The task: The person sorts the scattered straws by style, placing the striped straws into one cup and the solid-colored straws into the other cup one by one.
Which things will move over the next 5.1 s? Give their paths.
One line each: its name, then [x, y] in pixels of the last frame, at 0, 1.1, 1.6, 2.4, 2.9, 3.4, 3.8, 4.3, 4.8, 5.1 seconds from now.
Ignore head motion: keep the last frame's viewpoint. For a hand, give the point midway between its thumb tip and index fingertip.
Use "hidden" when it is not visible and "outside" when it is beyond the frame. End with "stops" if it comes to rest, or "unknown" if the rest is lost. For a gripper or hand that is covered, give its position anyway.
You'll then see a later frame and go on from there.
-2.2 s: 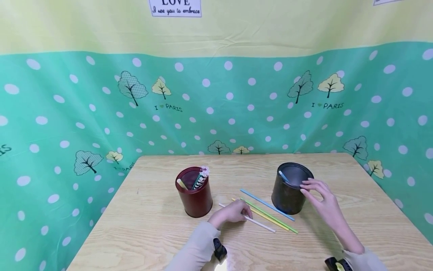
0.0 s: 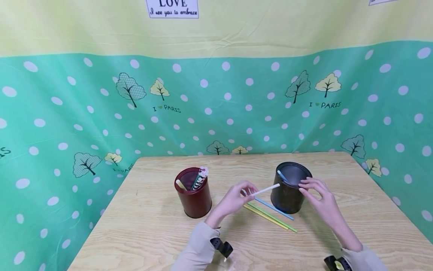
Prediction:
white straw: [256, 193] [263, 166] [272, 164] [279, 167] [282, 175] stops
left hand: [254, 196] [265, 168] [273, 164] [279, 166] [273, 169] [265, 183] [262, 197] [258, 206] [256, 212] [256, 214]

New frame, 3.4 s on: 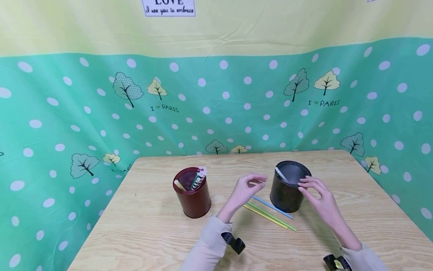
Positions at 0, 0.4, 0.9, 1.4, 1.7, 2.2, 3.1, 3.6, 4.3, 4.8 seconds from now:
left hand: [264, 182] [261, 197] [257, 206] [255, 212] [255, 213] [255, 216] [253, 220] [253, 220] [256, 215] [258, 210]

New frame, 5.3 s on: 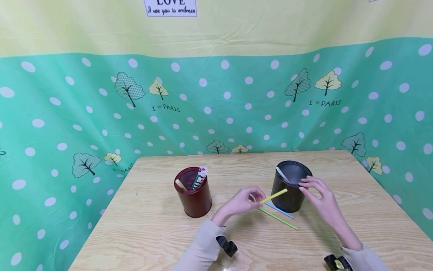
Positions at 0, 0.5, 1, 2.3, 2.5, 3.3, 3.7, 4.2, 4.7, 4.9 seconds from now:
yellow straw: [265, 199] [264, 188] [264, 174] [278, 165] [281, 172] [283, 175] stops
left hand: [262, 204] [262, 192] [264, 178] [278, 168] [277, 168] [269, 185] [264, 195] [262, 204] [260, 209] [260, 210]

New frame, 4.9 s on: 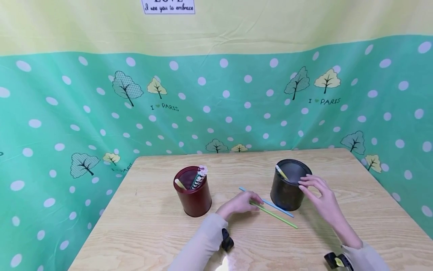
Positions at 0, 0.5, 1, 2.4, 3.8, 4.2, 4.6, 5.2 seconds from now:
green straw: [269, 212] [268, 213] [267, 215] [269, 213] [264, 185] [262, 170] [263, 157] [266, 148]
left hand: [259, 209] [260, 212] [260, 215] [259, 215] [262, 191] [264, 177] [266, 164] [269, 154]

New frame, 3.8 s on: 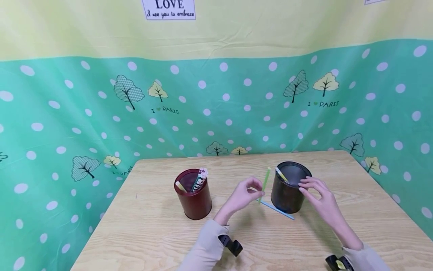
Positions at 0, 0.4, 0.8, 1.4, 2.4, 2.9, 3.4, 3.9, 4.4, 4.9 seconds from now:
green straw: [264, 187] [262, 172] [263, 159] [266, 150] [287, 177] stops
left hand: [262, 193] [264, 179] [266, 166] [269, 156] [273, 159] [264, 170] [262, 186] [262, 195] [261, 200] [260, 202]

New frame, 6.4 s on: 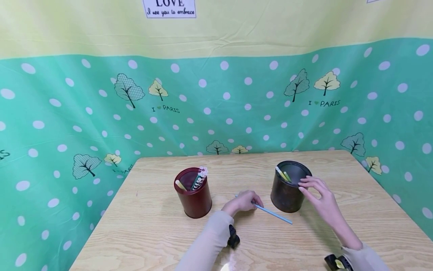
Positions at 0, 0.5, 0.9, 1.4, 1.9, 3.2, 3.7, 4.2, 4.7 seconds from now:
blue straw: [263, 209] [262, 210] [262, 205] [260, 200] [260, 193] [265, 149] [269, 146] [275, 149] [281, 172]
left hand: [257, 210] [256, 210] [256, 207] [257, 202] [259, 196] [264, 155] [270, 150] [276, 152] [278, 157]

